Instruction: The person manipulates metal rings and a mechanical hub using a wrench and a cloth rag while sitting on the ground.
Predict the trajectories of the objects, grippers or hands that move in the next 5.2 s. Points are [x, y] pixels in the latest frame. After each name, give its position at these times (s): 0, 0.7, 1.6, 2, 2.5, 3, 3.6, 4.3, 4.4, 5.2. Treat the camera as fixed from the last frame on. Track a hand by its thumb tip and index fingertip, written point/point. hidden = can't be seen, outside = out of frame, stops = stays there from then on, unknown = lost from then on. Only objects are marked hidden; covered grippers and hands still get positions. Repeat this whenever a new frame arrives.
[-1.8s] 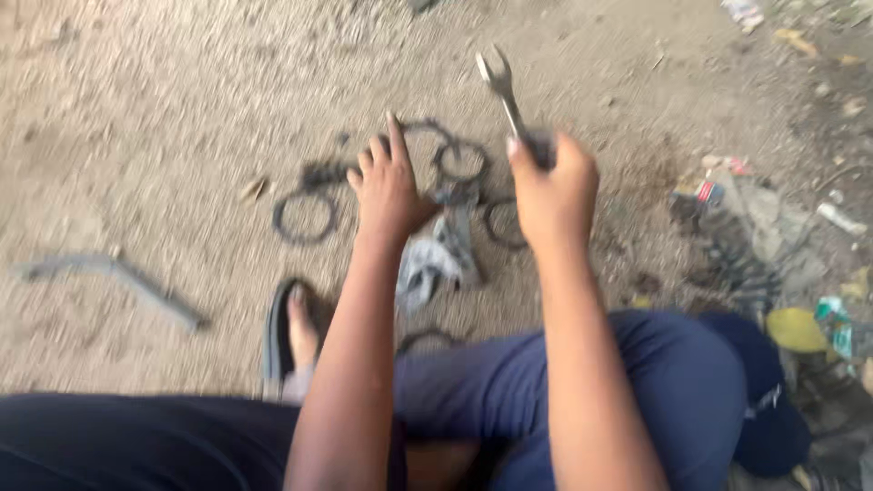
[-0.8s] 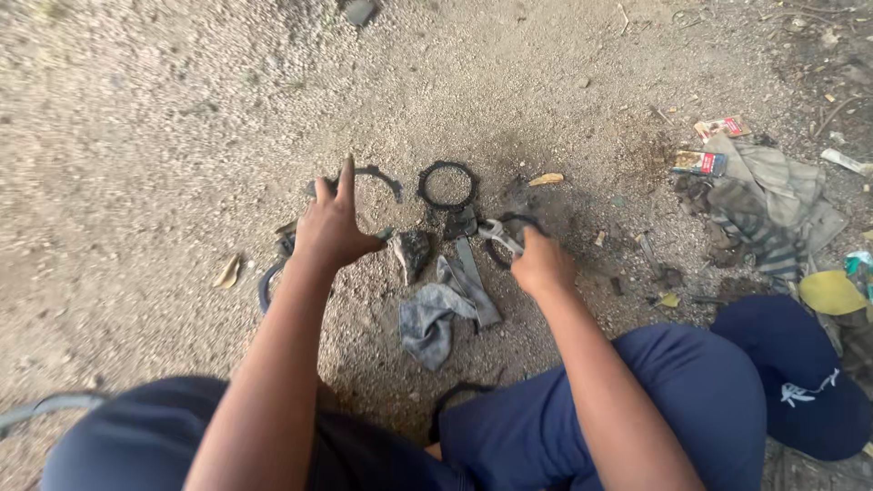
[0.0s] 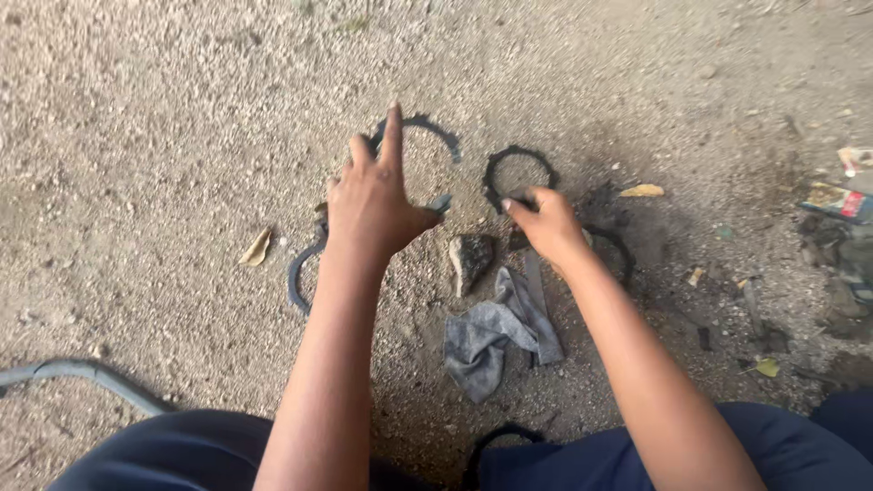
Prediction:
toothed metal clutch ring: [415, 164] [440, 214] [467, 236] [467, 239] [465, 239] [464, 242] [469, 247] [464, 245] [461, 244] [458, 248]
grey cloth rag: [494, 334] [494, 334] [499, 331] [500, 322] [451, 417] stops
small dark sandpaper piece: [518, 205] [509, 204] hidden hidden [475, 343] [513, 300] [554, 255] [520, 241] [499, 248] [496, 245]
left hand: [438, 228]/[388, 106] [461, 266]/[427, 163] [457, 288]/[463, 182] [452, 286]/[470, 182] [452, 284]/[466, 185] [453, 287]/[467, 186] [433, 270]/[479, 208] [424, 264]/[473, 195] [421, 263]/[470, 195] [485, 235]/[458, 206]
right hand: [505, 206]/[507, 205] [510, 205]/[504, 196] [520, 287]/[541, 269] [538, 276]/[549, 260] [462, 357]/[466, 339] [526, 286]/[539, 263] [540, 276]/[540, 267] [510, 248]/[504, 232] [497, 254]/[491, 243] [491, 257]/[489, 245]

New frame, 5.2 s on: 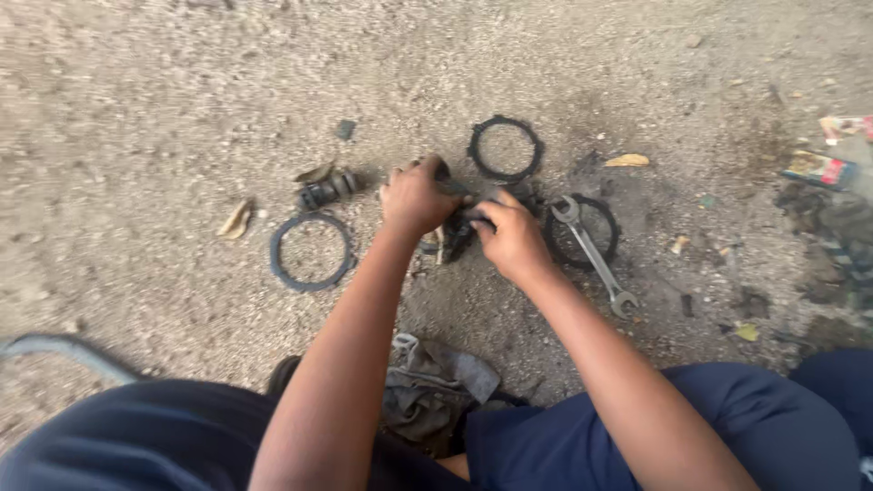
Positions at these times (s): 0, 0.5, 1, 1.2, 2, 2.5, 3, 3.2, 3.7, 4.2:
small dark sandpaper piece: [480, 211] [477, 208] [478, 207] [481, 211] [474, 207] [468, 206] [482, 208] [475, 206] [474, 206] [524, 193]
left hand: [469, 201]/[442, 171] [472, 197]/[439, 170] [474, 196]/[439, 169] [469, 196]/[437, 151] [462, 195]/[444, 174] [458, 205]/[435, 189] [458, 202]/[442, 181] [457, 198]/[440, 178] [454, 199]/[440, 181] [457, 200]/[446, 187]
right hand: [475, 224]/[474, 211] [480, 217]/[476, 199] [485, 218]/[479, 200] [481, 213]/[477, 196] [464, 217]/[467, 193] [464, 218]/[471, 191] [465, 218]/[473, 208] [461, 214]/[470, 204] [464, 211]/[471, 204] [500, 204]/[505, 198]

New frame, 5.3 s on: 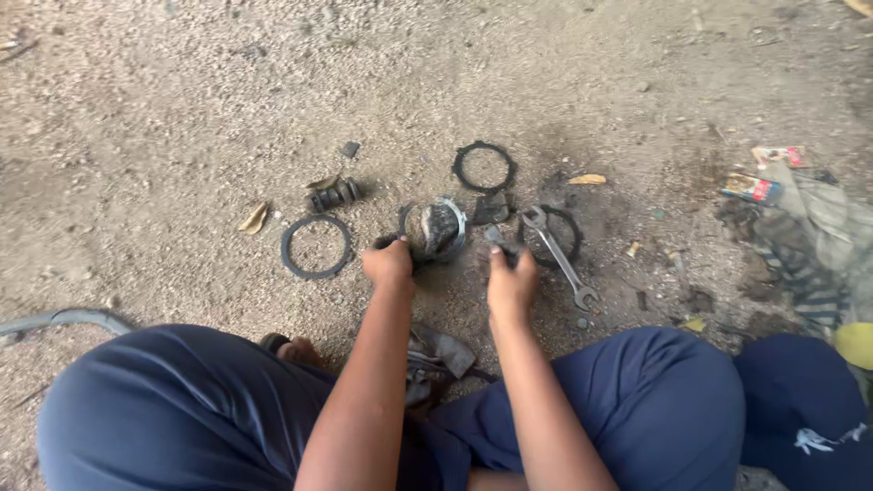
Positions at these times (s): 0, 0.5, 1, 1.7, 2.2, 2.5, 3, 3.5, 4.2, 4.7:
toothed metal clutch ring: [432, 229] [441, 231] [450, 233] [456, 231] [452, 254] stops
small dark sandpaper piece: [507, 254] [464, 225] [475, 217] [468, 217] [472, 215] [460, 219] [459, 217] [467, 216] [456, 220] [459, 220]
left hand: [403, 239]/[391, 244] [416, 240]/[416, 218] [426, 228]/[418, 224] [434, 213]/[427, 204] [433, 233]/[422, 222] [439, 225]/[412, 218] [442, 221]/[433, 208] stops
right hand: [496, 250]/[496, 250] [452, 223]/[457, 222] [462, 214]/[467, 212] [460, 215]/[473, 200] [461, 215]/[464, 207] [453, 223]/[456, 217] stops

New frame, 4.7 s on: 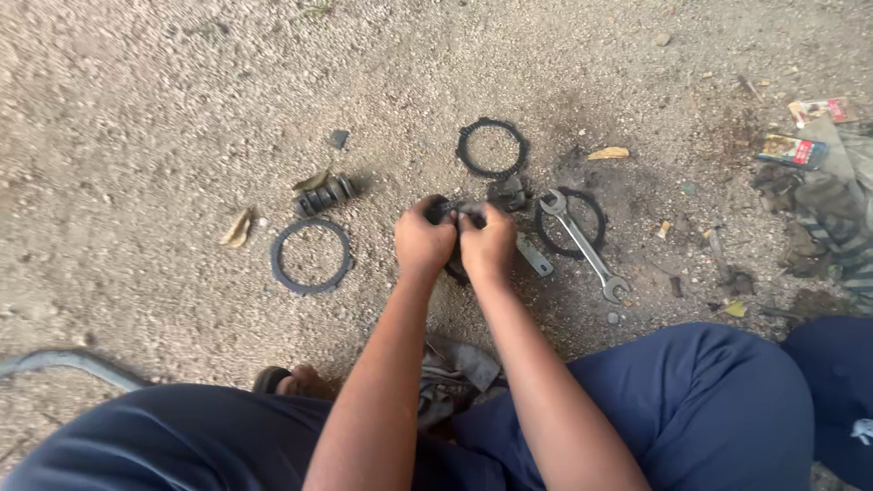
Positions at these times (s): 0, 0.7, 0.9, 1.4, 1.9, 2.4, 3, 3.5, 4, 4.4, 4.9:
left hand: [448, 214]/[435, 199] [451, 214]/[437, 198] [451, 215]/[440, 199] [438, 228]/[409, 201] [438, 236]/[455, 199] [453, 252]/[449, 208] [451, 245]/[453, 205] [451, 246]/[456, 200] [448, 245]/[454, 199] [449, 252]/[454, 207] [453, 250]/[457, 200]

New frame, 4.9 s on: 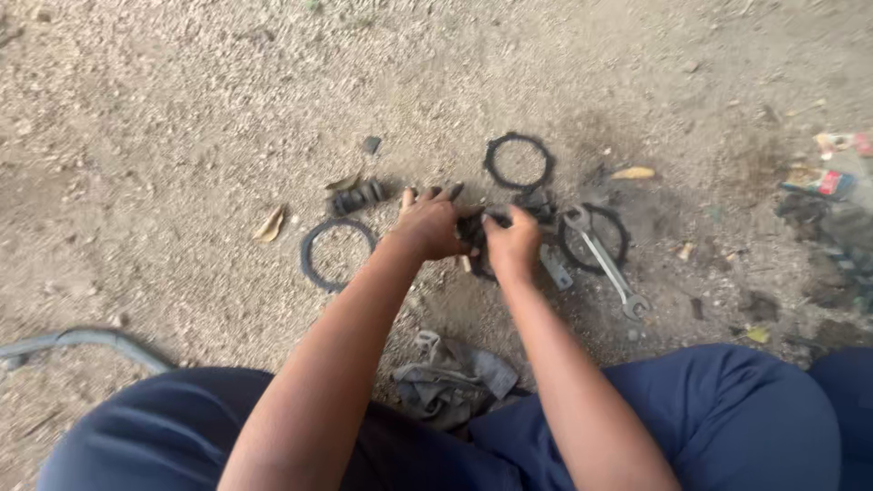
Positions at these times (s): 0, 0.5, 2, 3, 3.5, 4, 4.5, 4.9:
small dark sandpaper piece: [496, 217] [492, 216] [490, 229] [537, 208] [502, 206] [485, 208] stops
left hand: [474, 258]/[481, 209] [477, 255]/[479, 208] [475, 263]/[476, 217] [465, 244]/[462, 179] [434, 201]/[415, 196] [463, 217]/[461, 206] [457, 223]/[465, 208] [456, 225]/[468, 207]
right hand: [479, 218]/[483, 211] [481, 219]/[485, 210] [481, 221]/[491, 218] [519, 206]/[523, 200] [491, 210]/[494, 207] [476, 213]/[480, 207] [477, 210]/[481, 203] [481, 210]/[486, 201]

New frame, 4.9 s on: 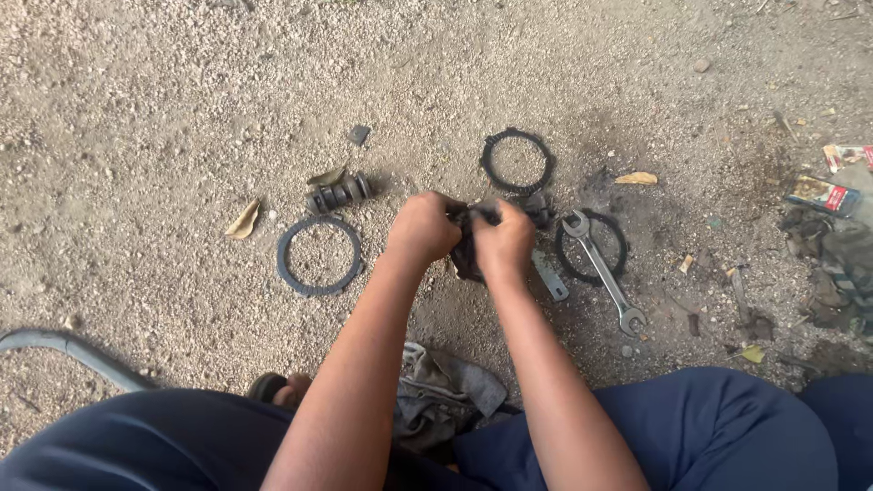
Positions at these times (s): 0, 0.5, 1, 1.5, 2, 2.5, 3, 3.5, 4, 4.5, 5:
small dark sandpaper piece: [484, 214] [499, 208] [481, 220] [480, 217] [479, 219] [478, 215] [484, 214] [472, 219] [466, 221] [477, 216] [490, 212]
left hand: [450, 228]/[463, 209] [447, 228]/[457, 213] [449, 229]/[453, 215] [448, 233]/[455, 219] [453, 227]/[455, 219] [452, 230]/[458, 216] [441, 230]/[425, 210] [441, 224]/[437, 216] [452, 223]/[437, 219] [454, 223]/[441, 222] [450, 230]/[443, 223]
right hand: [477, 213]/[483, 204] [484, 210]/[489, 206] [473, 221]/[478, 215] [469, 215]/[473, 208] [471, 220]/[476, 214] [470, 220]/[476, 216] [473, 213]/[480, 209] [465, 220]/[468, 210] [466, 220]/[465, 206] [468, 216]/[476, 208] [479, 210]/[484, 205]

